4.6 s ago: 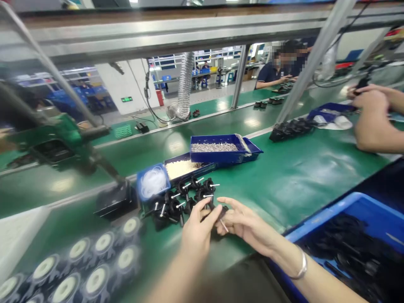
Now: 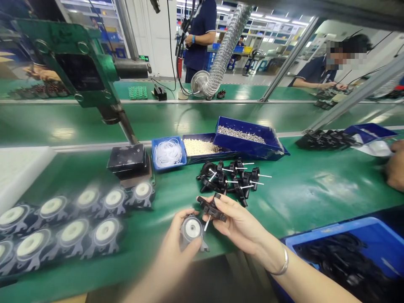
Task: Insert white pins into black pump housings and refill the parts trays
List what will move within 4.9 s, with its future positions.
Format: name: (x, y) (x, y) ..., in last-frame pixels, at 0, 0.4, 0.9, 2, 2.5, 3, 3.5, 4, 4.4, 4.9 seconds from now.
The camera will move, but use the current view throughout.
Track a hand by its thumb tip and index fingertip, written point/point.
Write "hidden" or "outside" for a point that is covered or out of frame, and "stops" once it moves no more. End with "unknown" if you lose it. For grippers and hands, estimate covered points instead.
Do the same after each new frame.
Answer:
black pump housing: (212, 209) (204, 206) (194, 219) (198, 229) (200, 227) (202, 225) (204, 224) (204, 223) (204, 222) (191, 222)
white pin: (206, 225) (198, 220) hidden hidden hidden hidden hidden hidden hidden hidden
pump body with white rotor: (193, 230) (193, 231) (191, 236) (192, 241) (196, 239) (200, 237) (204, 236) (204, 236) (203, 235) (192, 236)
left hand: (183, 240)/(177, 215) (190, 252)/(173, 209) (190, 253)/(174, 208) (190, 244)/(188, 227) unknown
right hand: (197, 203)/(191, 202) (188, 203)/(184, 202) (176, 227)/(175, 222) (212, 178)/(213, 177) (224, 135)/(226, 136) (228, 121)/(232, 132) (198, 214)/(203, 221) (195, 222)/(201, 223) (201, 207)/(205, 209) (176, 226)/(173, 230)

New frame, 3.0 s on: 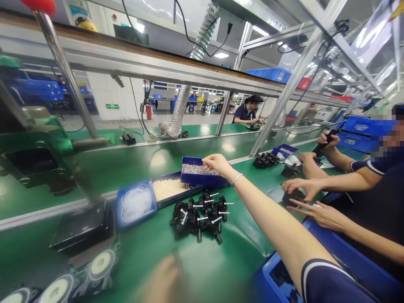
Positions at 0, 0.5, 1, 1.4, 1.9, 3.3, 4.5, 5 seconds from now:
black pump housing: (176, 277) (178, 274) (176, 274) (176, 272) (164, 277) (176, 287) (175, 276) (174, 273)
pump body with white rotor: (176, 295) (179, 290) (177, 290) (176, 290) (164, 299) (174, 302) (174, 291) (174, 286)
right hand: (183, 161)/(188, 168) (167, 265)/(175, 272) (166, 276)/(174, 275) (168, 255)/(172, 257) (146, 291)/(142, 298) (176, 185)/(176, 187) (190, 174)/(192, 175) (187, 165)/(187, 166)

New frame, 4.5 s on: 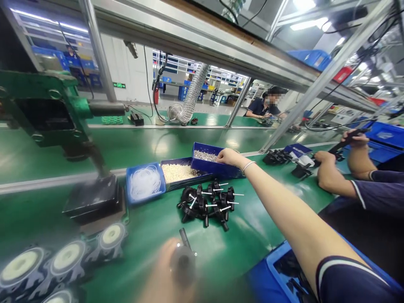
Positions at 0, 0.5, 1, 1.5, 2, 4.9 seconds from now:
black pump housing: (184, 259) (184, 256) (182, 254) (181, 252) (180, 252) (303, 178)
pump body with white rotor: (183, 273) (184, 269) (181, 272) (181, 272) (179, 273) (298, 182)
left hand: (166, 272)/(165, 244) (169, 273)/(167, 243) (171, 278)/(155, 239) (167, 284)/(157, 243) (165, 283)/(159, 242) unknown
right hand: (201, 163)/(203, 165) (201, 153)/(200, 155) (180, 257)/(173, 259) (181, 280)/(170, 282) (182, 283)/(166, 281) (271, 177)/(277, 169)

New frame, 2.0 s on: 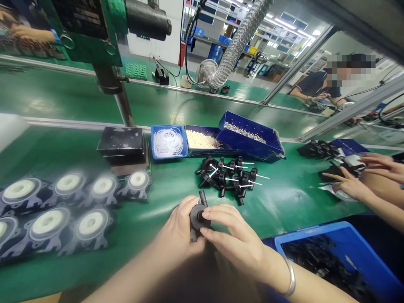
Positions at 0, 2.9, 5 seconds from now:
black pump housing: (201, 215) (359, 182) hidden
pump body with white rotor: (196, 231) (348, 186) hidden
right hand: (198, 239)/(187, 235) (311, 173)/(324, 165) (249, 175)/(240, 167)

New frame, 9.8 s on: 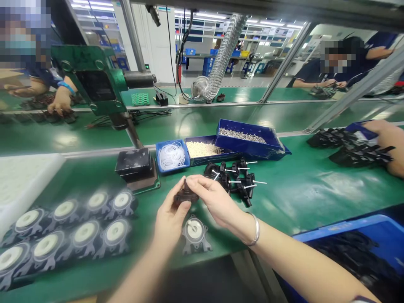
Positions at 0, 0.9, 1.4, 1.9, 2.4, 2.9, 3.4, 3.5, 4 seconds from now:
black pump housing: (186, 195) (173, 190) (173, 183) (175, 183) (175, 185) stops
white pin: (192, 226) hidden hidden hidden (181, 187) (179, 185) stops
left hand: (171, 200)/(166, 181) (151, 184)/(159, 184) (148, 183)/(158, 184) (150, 184)/(159, 181) (150, 185)/(162, 178) (150, 186)/(159, 178) (149, 187)/(160, 179) (149, 187)/(161, 179) (150, 188)/(157, 178)
right hand: (172, 181)/(168, 189) (198, 146)/(192, 141) unknown

